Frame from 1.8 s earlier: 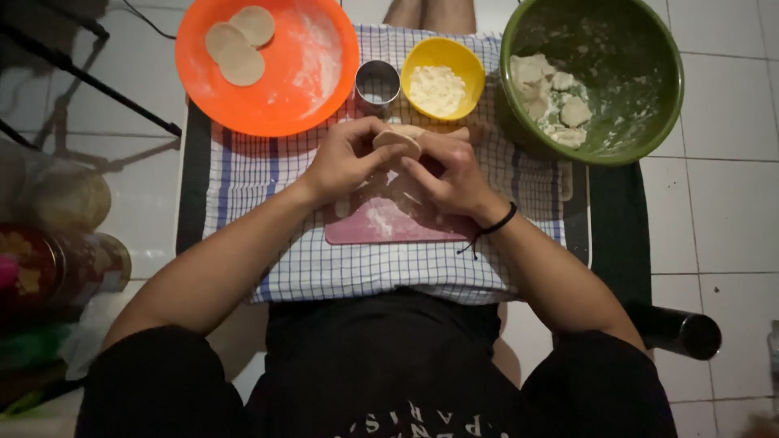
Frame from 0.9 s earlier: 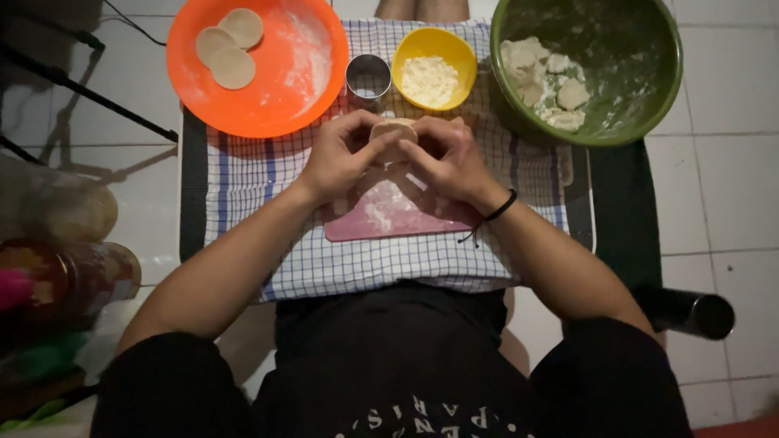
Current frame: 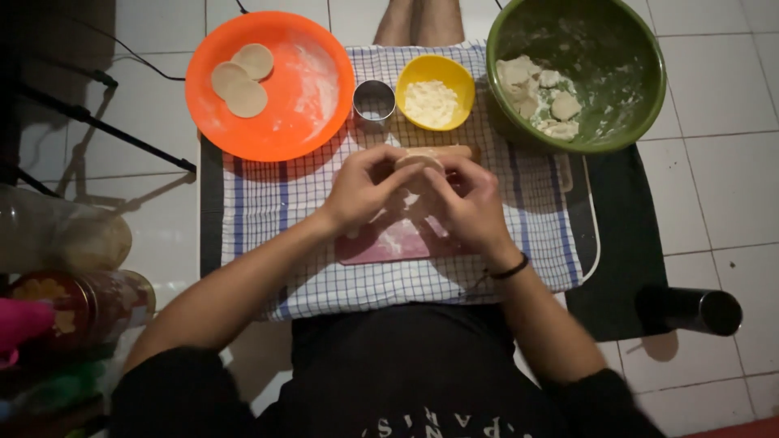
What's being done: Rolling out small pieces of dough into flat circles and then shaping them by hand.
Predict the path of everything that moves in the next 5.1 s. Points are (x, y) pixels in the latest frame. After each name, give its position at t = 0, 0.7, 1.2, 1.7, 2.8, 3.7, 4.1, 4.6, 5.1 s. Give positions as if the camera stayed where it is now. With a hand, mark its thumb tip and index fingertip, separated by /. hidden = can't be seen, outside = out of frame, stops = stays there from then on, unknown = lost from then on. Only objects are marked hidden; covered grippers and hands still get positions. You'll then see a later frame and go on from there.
flat round dough disc: (419, 164) (423, 185) (425, 176) (424, 183) (418, 175) (416, 184) (415, 184) stops
left hand: (425, 170)/(420, 163) (422, 184)/(418, 184) (426, 190)/(419, 175) (423, 191)/(419, 190) (412, 166)/(414, 147) (416, 175)/(418, 166) (414, 177)/(413, 168) (414, 179)/(418, 174) (408, 173)/(407, 172)
right hand: (423, 174)/(426, 168) (417, 191)/(423, 190) (424, 186)/(429, 181) (436, 179)/(435, 181) (424, 184)/(425, 182) (425, 184)/(427, 183) (424, 185)/(427, 186) (423, 187)/(426, 185) (415, 193)/(421, 188)

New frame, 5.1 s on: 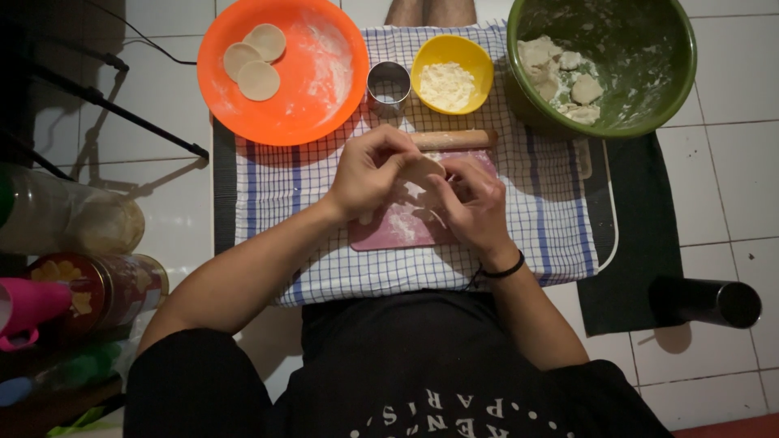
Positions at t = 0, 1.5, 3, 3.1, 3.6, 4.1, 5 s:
left hand: (420, 155)/(418, 154) (428, 163)/(429, 145) (415, 154)/(417, 146) (410, 152)/(410, 148) (425, 158)/(427, 139) (428, 164)/(429, 157) (420, 158)/(420, 137)
right hand: (427, 176)/(432, 170) (435, 171)/(436, 170) (429, 176)/(439, 148) (427, 177)/(438, 149) (433, 172)/(442, 147) (428, 177)/(434, 152) (421, 182)/(431, 148)

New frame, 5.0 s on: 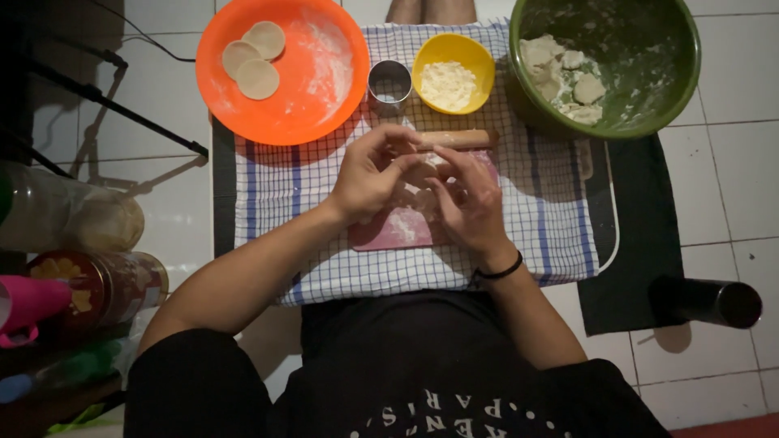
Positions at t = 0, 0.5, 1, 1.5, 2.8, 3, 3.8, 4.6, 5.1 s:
left hand: (422, 158)/(422, 137) (433, 164)/(430, 148) (428, 164)/(422, 160) (431, 171)/(423, 163) (424, 154)/(422, 142) (427, 156)/(423, 147) (430, 161)/(426, 139) (435, 174)/(431, 146) (439, 171)/(434, 156)
right hand: (422, 181)/(433, 148) (438, 173)/(452, 141) (432, 177)/(444, 142) (430, 178)/(441, 146) (434, 176)/(447, 144) (429, 176)/(444, 144) (435, 173)/(446, 144) (433, 174)/(444, 146) (430, 175)/(438, 151)

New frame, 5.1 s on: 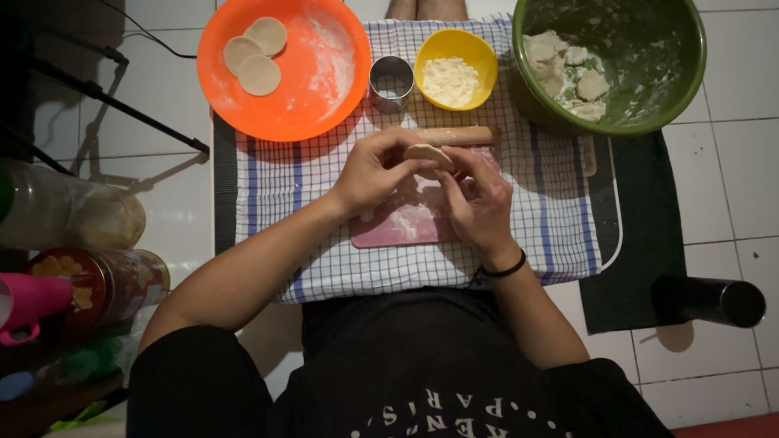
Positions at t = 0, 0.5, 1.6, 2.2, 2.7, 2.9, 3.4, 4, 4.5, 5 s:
left hand: (440, 168)/(436, 152) (435, 166)/(430, 161) (433, 159)/(434, 151) (429, 165)/(428, 158) (430, 161)/(429, 154) (431, 162)/(426, 157) (431, 169)/(428, 160) (435, 170)/(435, 149) (436, 170)/(432, 152) (424, 160)/(421, 160)

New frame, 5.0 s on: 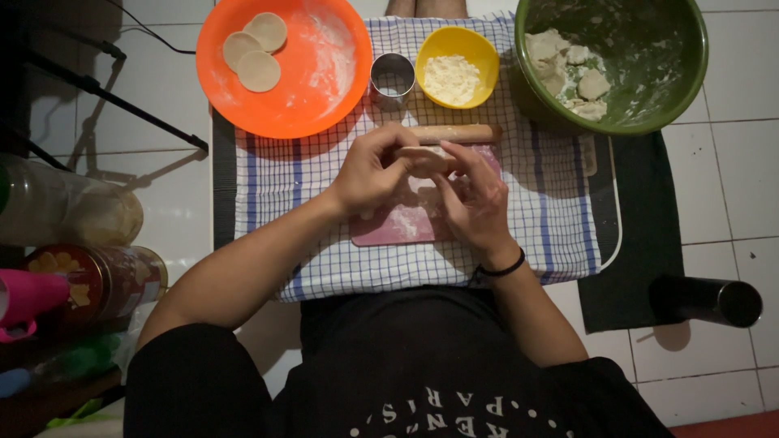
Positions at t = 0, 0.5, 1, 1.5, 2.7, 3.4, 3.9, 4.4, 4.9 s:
left hand: (424, 158)/(420, 158) (424, 152)/(423, 151) (427, 156)/(430, 141) (426, 157)/(426, 153) (438, 172)/(437, 146) (425, 182)/(422, 182) (433, 170)/(428, 156) (432, 162)/(429, 146) (432, 164)/(432, 154)
right hand: (427, 175)/(437, 142) (434, 170)/(445, 138) (431, 172)/(445, 139) (429, 174)/(437, 142) (428, 177)/(439, 147) (434, 174)/(434, 174) (440, 169)/(444, 178) stops

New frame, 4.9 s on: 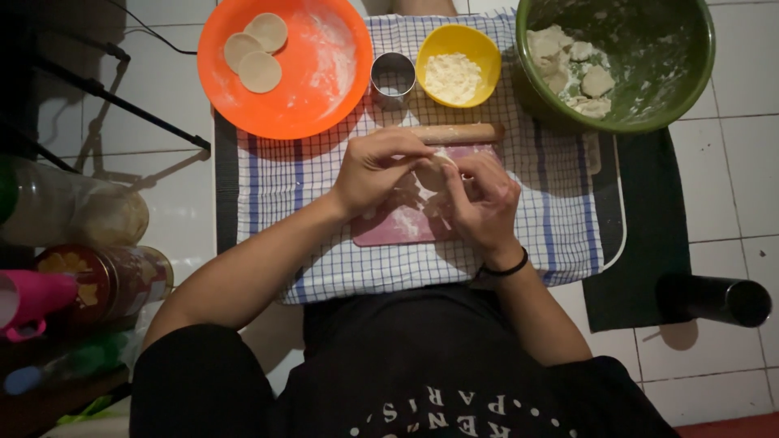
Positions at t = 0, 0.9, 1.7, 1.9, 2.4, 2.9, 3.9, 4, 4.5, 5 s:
left hand: (434, 163)/(434, 153) (421, 143)/(431, 131) (434, 160)/(432, 153) (427, 156)/(429, 152) (435, 168)/(429, 166) (433, 159)/(435, 151) (431, 156)/(435, 151) (431, 158)/(431, 158) (432, 157)/(435, 146) (425, 156)/(424, 160)
right hand: (444, 163)/(444, 171) (447, 161)/(445, 169) (437, 167)/(440, 171) (430, 171)/(436, 170) (436, 172)/(434, 178) (438, 165)/(439, 170) (444, 165)/(445, 162) (443, 165)/(442, 164) (444, 168)/(444, 167) (435, 171)/(438, 173)

